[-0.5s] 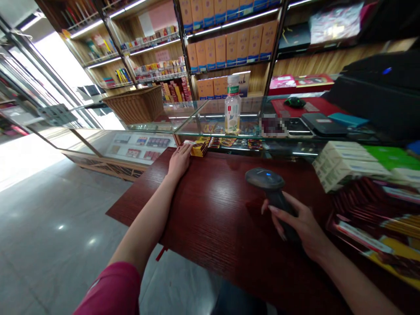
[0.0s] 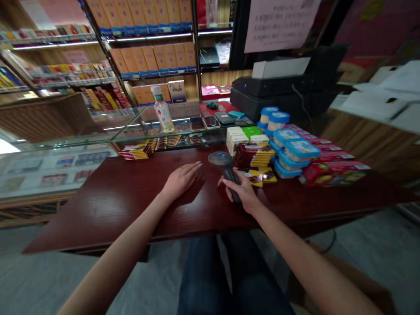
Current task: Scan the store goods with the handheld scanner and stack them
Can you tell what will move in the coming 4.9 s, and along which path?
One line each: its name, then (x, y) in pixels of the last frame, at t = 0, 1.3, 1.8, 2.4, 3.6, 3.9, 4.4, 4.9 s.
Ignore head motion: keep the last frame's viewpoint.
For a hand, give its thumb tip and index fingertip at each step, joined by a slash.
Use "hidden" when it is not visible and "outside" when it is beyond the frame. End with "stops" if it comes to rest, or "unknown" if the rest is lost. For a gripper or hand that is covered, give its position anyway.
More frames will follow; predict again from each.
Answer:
dark gray handheld barcode scanner: (227, 170) (194, 164) (188, 167) (189, 165) (245, 176) (304, 198) (263, 182) (180, 168)
yellow and maroon chocolate bar: (261, 176) (168, 157) (169, 155) (136, 149) (132, 149) stops
yellow and maroon chocolate bar: hidden (260, 176) (260, 176) (260, 176) (260, 176) (259, 177) (227, 166) (164, 152)
left hand: (196, 177)/(202, 166) (165, 158)/(164, 155) (168, 158)/(166, 154) (135, 158)/(139, 150) (210, 171)/(215, 162) (258, 187)/(262, 174) (216, 167)/(222, 162) (161, 159)/(159, 157)
right hand: (220, 178)/(224, 176) (188, 171)/(194, 168) (183, 175)/(189, 173) (184, 174)/(189, 172) (237, 185)/(241, 181) (294, 208)/(296, 202) (255, 192)/(259, 187) (175, 176)/(182, 171)

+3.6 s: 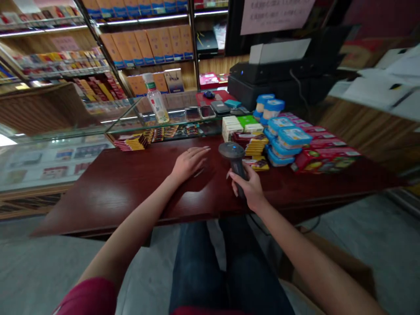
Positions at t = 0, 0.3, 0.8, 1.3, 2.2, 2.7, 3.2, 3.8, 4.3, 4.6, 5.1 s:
dark gray handheld barcode scanner: (236, 164) (291, 182) (253, 169) (175, 156) (177, 154) (178, 154) (182, 153) (272, 178) (269, 182) (198, 158) (170, 158)
yellow and maroon chocolate bar: (256, 162) (253, 165) (221, 155) (160, 143) (122, 130) (127, 137) stops
yellow and maroon chocolate bar: hidden hidden hidden (248, 164) (248, 164) (248, 164) (248, 164) (250, 166) (233, 153) (180, 142) (160, 149)
left hand: (204, 160)/(210, 151) (251, 174)/(256, 162) (211, 156)/(216, 152) (157, 149)/(156, 147) (118, 141)/(120, 134) (119, 146)/(127, 139) (122, 149)/(126, 137) (243, 175)/(248, 161) (220, 155)/(224, 152) (172, 146)/(174, 145) (155, 151)/(156, 148)
right hand: (228, 171)/(233, 169) (280, 191)/(284, 187) (244, 178)/(250, 174) (169, 165)/(176, 160) (173, 160)/(178, 161) (173, 159)/(177, 161) (176, 158)/(182, 159) (265, 186)/(269, 185) (260, 191)/(264, 188) (192, 166)/(199, 165) (163, 165)/(171, 163)

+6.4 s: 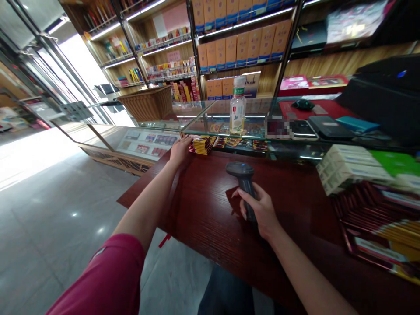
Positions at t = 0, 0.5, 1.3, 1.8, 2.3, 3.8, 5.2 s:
dark gray handheld barcode scanner: (244, 182) (331, 223) outside (263, 204) (266, 203) (292, 195) (284, 216)
yellow and maroon chocolate bar: (388, 259) (388, 259) (326, 210) (241, 168) (240, 169) (197, 137) (197, 137)
left hand: (189, 145)/(195, 138) (256, 186)/(265, 177) (304, 212)/(311, 205) (235, 169)/(235, 166) (234, 170)/(234, 166) (219, 159)/(228, 145) (241, 178)/(239, 172)
right hand: (237, 187)/(240, 191) (308, 232)/(317, 232) outside (255, 215)/(260, 210) (257, 214)/(262, 212) (277, 204)/(283, 204) (278, 229)/(273, 219)

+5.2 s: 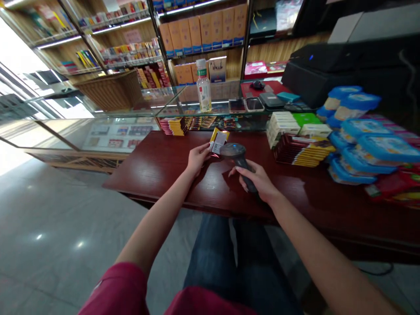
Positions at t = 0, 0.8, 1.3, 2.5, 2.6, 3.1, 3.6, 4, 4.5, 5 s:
dark gray handheld barcode scanner: (239, 160) (218, 154) (205, 150) (363, 200) (366, 202) (275, 176) (247, 160) (218, 152) (216, 152) (244, 150)
yellow and maroon chocolate bar: (218, 142) (181, 146) (174, 141) (171, 139) (171, 139) (171, 139) (171, 139) hidden hidden hidden
yellow and maroon chocolate bar: hidden hidden hidden (308, 142) (305, 144) (252, 149) (207, 139) (175, 140) (173, 139) (170, 139)
left hand: (212, 147)/(211, 144) (171, 151)/(178, 146) (161, 148)/(172, 139) (294, 152)/(308, 144) (293, 150)/(305, 145) (242, 156)/(243, 152) (196, 146)/(201, 139) (166, 145)/(172, 141) (169, 149)/(175, 140) (194, 150)/(200, 140)
right hand: (235, 168)/(234, 166) (214, 156)/(215, 157) (202, 152)/(202, 154) (338, 204)/(340, 195) (342, 205)/(340, 196) (263, 189)/(268, 188) (236, 165)/(237, 165) (213, 152)/(210, 155) (213, 151)/(209, 155) (235, 153)/(236, 154)

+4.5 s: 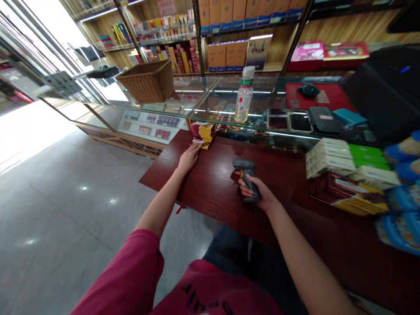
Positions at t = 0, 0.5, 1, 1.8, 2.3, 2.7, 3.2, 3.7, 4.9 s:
dark gray handheld barcode scanner: (247, 176) (280, 184) (360, 242) (304, 212) (282, 196) (264, 191) (240, 172) (238, 172) (368, 251)
yellow and maroon chocolate bar: hidden hidden (366, 192) (272, 171) (264, 167) (237, 154) (202, 146) (201, 144) (206, 154)
yellow and maroon chocolate bar: hidden hidden hidden (371, 203) (371, 203) (371, 203) hidden hidden (334, 193)
left hand: (197, 154)/(203, 145) (222, 163)/(230, 154) (328, 200)/(360, 185) (260, 172)/(261, 165) (256, 169)/(257, 166) (223, 159)/(230, 153) (190, 148)/(196, 143) (195, 153)/(201, 144) (293, 188)/(311, 181)
right hand: (245, 176)/(239, 175) (269, 187)/(268, 183) (340, 245)/(338, 232) (290, 217)/(290, 206) (269, 199)/(268, 192) (255, 196)/(254, 187) (232, 174)/(231, 169) (231, 175)/(230, 170) (337, 248)/(344, 234)

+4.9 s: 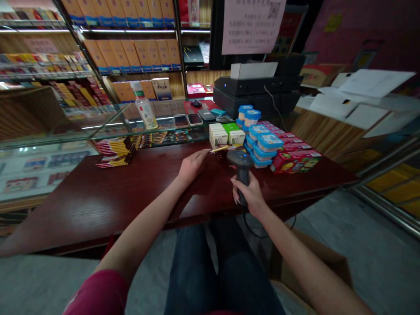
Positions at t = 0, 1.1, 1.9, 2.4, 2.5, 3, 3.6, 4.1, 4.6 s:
dark gray handheld barcode scanner: (242, 170) (173, 165) (174, 166) (222, 163) (238, 169) (233, 174) (167, 166) (171, 166) (170, 168)
yellow and maroon chocolate bar: (221, 150) (131, 146) (117, 159) (110, 160) (110, 160) (110, 160) (110, 160) (110, 160) hidden
yellow and maroon chocolate bar: hidden hidden hidden hidden (225, 148) (198, 152) (153, 151) (139, 148) (110, 159)
left hand: (204, 161)/(210, 150) (122, 156)/(125, 150) (108, 172)/(116, 159) (178, 164)/(182, 151) (207, 161)/(210, 147) (187, 160)/(192, 153) (151, 160)/(151, 156) (137, 160)/(137, 154) (98, 169)/(105, 161)
right hand: (229, 178)/(233, 170) (165, 173)/(169, 169) (167, 173)/(171, 170) (210, 169)/(215, 167) (227, 176)/(232, 171) (224, 181)/(225, 176) (160, 179)/(167, 173) (163, 173)/(167, 170) (159, 174)/(167, 170)

